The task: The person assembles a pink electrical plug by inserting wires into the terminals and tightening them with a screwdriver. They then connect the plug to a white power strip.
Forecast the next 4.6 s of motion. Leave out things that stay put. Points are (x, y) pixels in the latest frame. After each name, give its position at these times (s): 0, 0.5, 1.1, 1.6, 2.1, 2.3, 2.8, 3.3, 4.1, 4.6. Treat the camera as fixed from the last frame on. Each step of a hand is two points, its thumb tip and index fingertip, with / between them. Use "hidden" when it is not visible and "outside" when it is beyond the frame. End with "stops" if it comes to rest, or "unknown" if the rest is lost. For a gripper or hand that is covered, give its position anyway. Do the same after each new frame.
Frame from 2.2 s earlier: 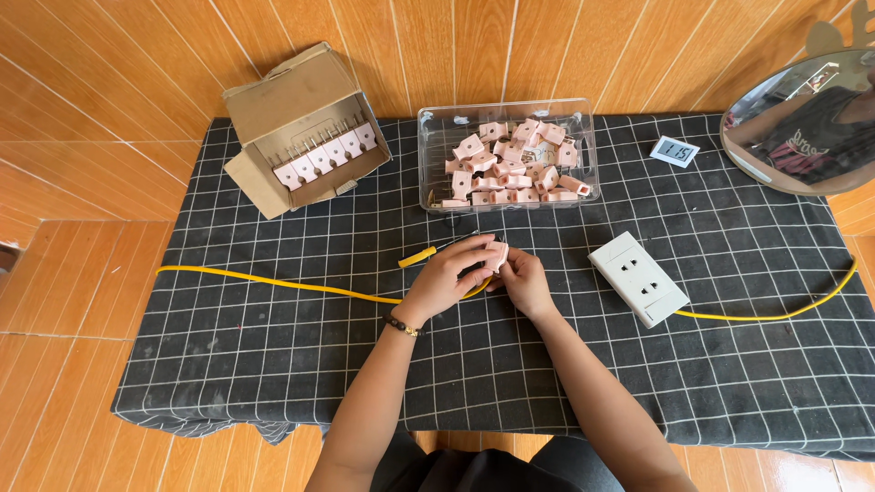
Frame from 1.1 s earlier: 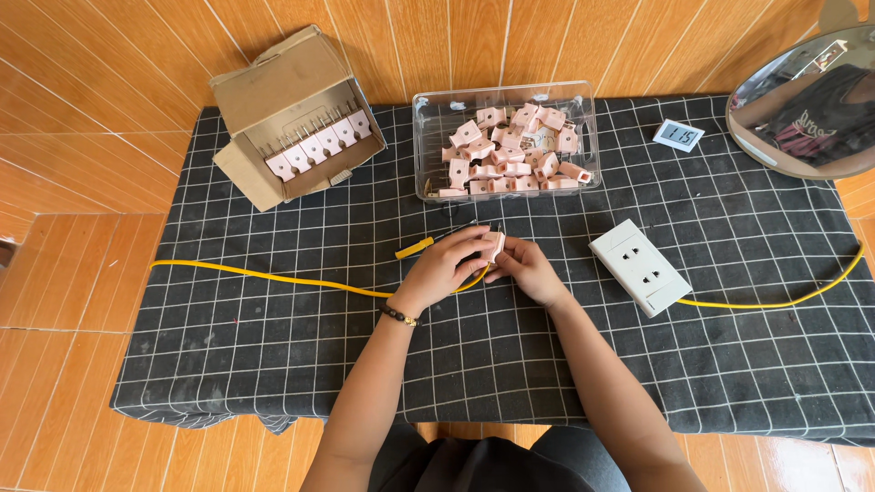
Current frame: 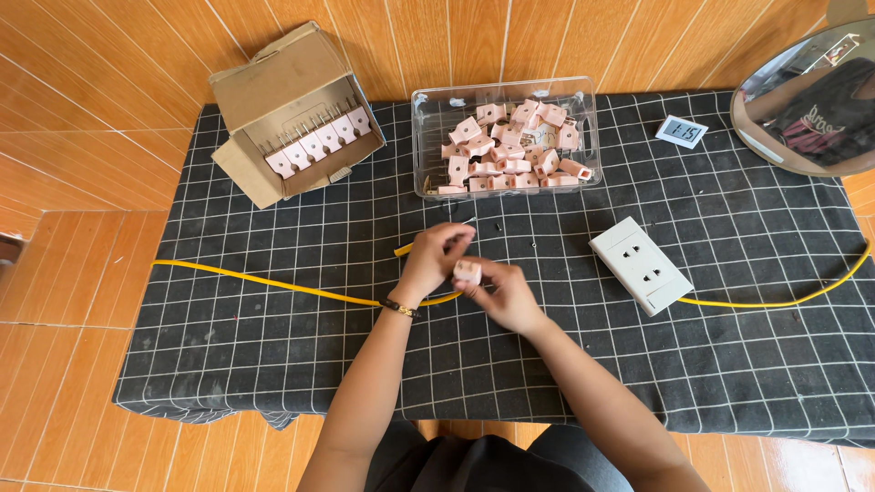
pink electrical plug: (468, 272) (464, 279) (489, 252) (494, 242) (492, 240) (493, 240) (487, 247) (483, 245) (487, 251) (489, 254)
left hand: (472, 240)/(476, 231) (504, 242)/(503, 232) (492, 240)/(488, 243) (462, 241)/(461, 232) (473, 250)/(487, 239) (480, 252)/(484, 247) (489, 256)/(487, 237) (482, 246)/(477, 234) (488, 252)/(483, 238) (489, 256)/(490, 241)
right hand: (456, 283)/(455, 268) (451, 287)/(455, 285) (467, 257)/(468, 255) (481, 248)/(479, 230) (481, 251)/(485, 228) (482, 254)/(486, 230) (480, 263)/(491, 217) (538, 249)/(537, 241) (518, 253)/(519, 249) (491, 253)/(486, 254)

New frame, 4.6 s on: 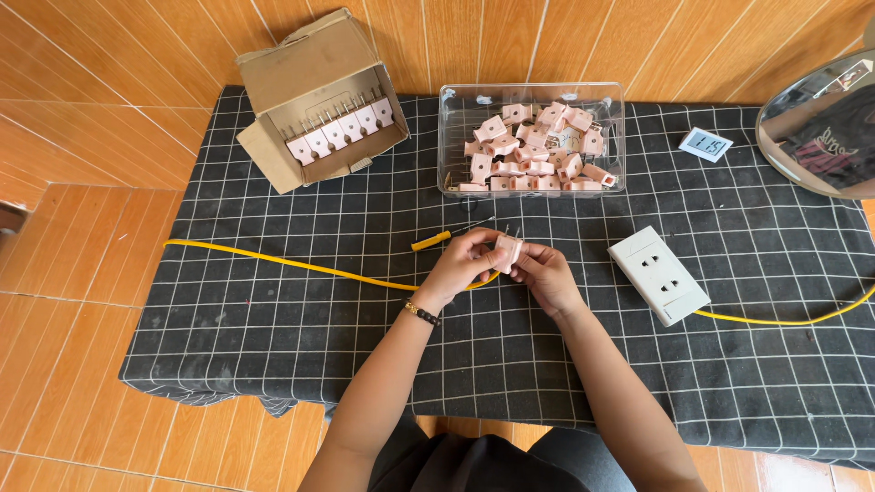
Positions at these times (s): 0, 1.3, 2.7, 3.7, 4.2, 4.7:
pink electrical plug: (507, 251) (503, 248) (504, 255) (515, 244) (547, 219) (544, 219)
yellow-handled screwdriver: (442, 236) (442, 236) (442, 236) (448, 235) (468, 227) (483, 241)
yellow plug cable: (331, 271) (329, 271) (329, 276) (332, 266) (351, 251) (347, 252)
left hand: (509, 253)/(509, 238) (504, 247)/(509, 233) (501, 251)/(509, 240) (456, 233)/(458, 215) (475, 236)/(466, 223) (485, 244)/(483, 235)
right hand: (508, 250)/(503, 251) (507, 252)/(502, 251) (506, 252)/(503, 255) (500, 248)/(510, 247) (537, 222)/(539, 218) (533, 223)/(535, 216)

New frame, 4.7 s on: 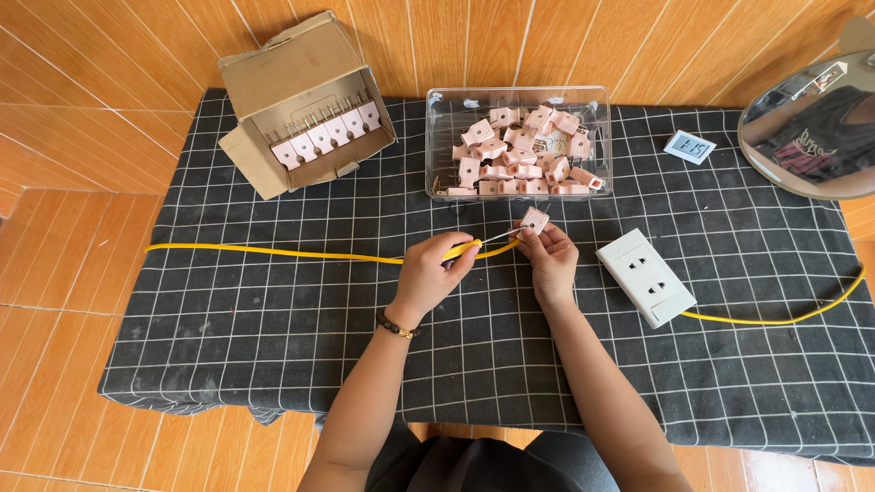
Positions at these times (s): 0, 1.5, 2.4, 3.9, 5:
pink electrical plug: (535, 221) (517, 229) stops
right hand: (524, 226)/(525, 218) (507, 238)/(521, 231) stops

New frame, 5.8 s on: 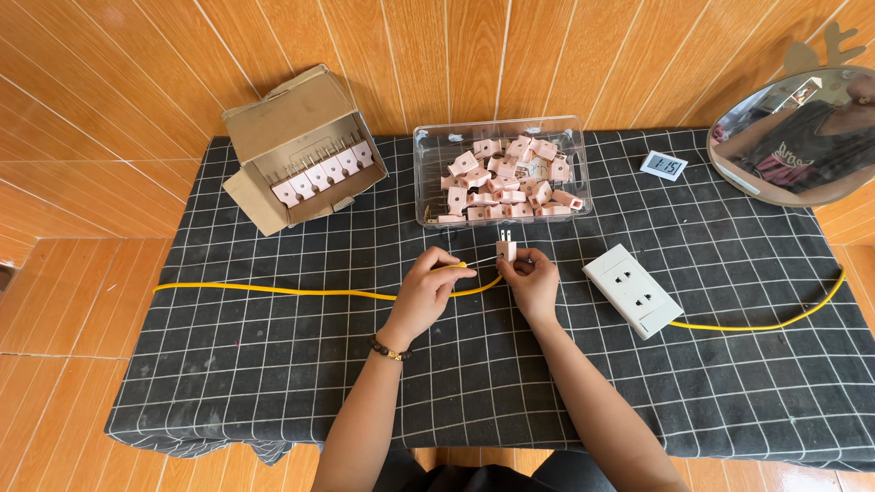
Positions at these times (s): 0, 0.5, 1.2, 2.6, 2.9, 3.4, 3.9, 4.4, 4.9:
pink electrical plug: (506, 251) (504, 253) (506, 252) (503, 254) (506, 253) (522, 262) (498, 284) (478, 271) (488, 277)
yellow-handled screwdriver: (459, 267) (455, 272) (458, 271) (437, 263) (427, 273) stops
white power strip: (633, 291) (633, 291) (633, 291) (633, 291) (633, 291) (633, 291) (633, 291) (617, 281) (517, 285)
yellow plug cable: (327, 292) (328, 292) (328, 293) (328, 292) (329, 294) (336, 297) (330, 320) (314, 305) (322, 289)
yellow power strip cord: (772, 327) (772, 327) (772, 327) (772, 327) (772, 327) (772, 327) (772, 327) (758, 310) (707, 276)
left hand: (456, 274)/(474, 272) (453, 261)/(458, 276) (462, 275)/(464, 263) (441, 272)/(441, 257) (470, 277)/(476, 273) (502, 301)/(502, 271) (496, 295)/(500, 278) (479, 278)/(475, 258) (500, 282)/(495, 269)
right hand: (498, 261)/(508, 253) (498, 263)/(509, 254) (498, 263)/(510, 254) (492, 261)/(506, 255) (495, 260)/(508, 253) (522, 259)/(512, 240) (519, 252)/(530, 250) (576, 284)/(615, 242) (486, 314)/(507, 237)

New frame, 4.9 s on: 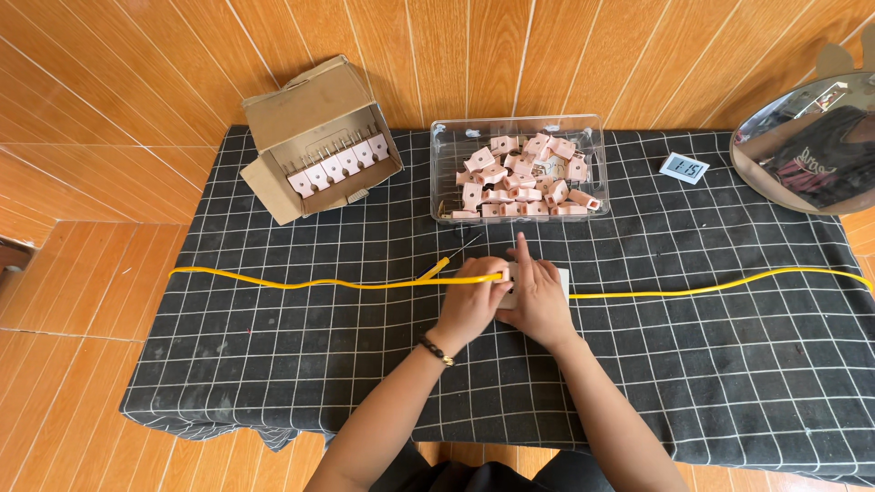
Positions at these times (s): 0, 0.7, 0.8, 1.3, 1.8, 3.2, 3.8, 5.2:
yellow power strip cord: (731, 283) (750, 289) (754, 284) (756, 292) (754, 292) (745, 291) (742, 297) (741, 286)
left hand: (513, 281)/(508, 268) (511, 312)/(511, 254) (507, 310)/(506, 250) (504, 306)/(499, 242) (502, 304)/(502, 245) (502, 304)/(501, 254) (502, 303)/(499, 247) (501, 304)/(499, 254)
right hand: (496, 312)/(522, 236) (514, 320)/(538, 230) (511, 316)/(543, 227) (505, 313)/(538, 229) (505, 313)/(538, 229) (504, 310)/(533, 228) stops

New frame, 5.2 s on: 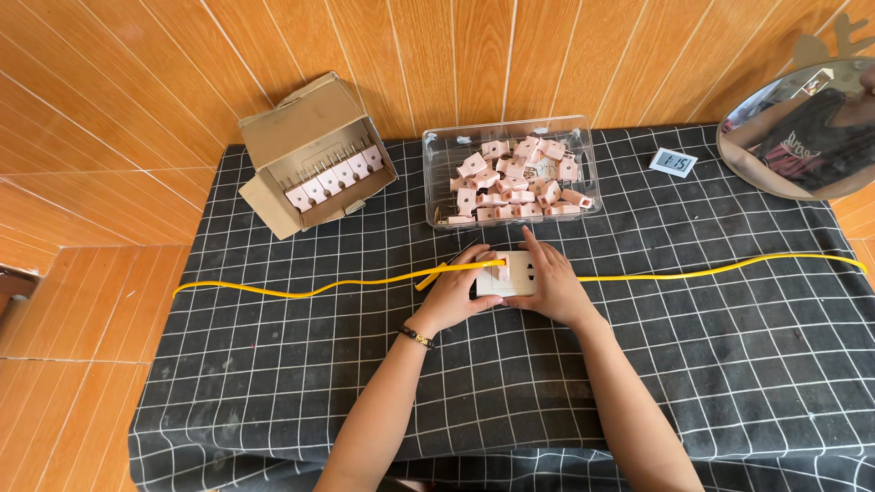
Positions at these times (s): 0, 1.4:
right hand: (504, 307)/(523, 227) (520, 300)/(539, 225)

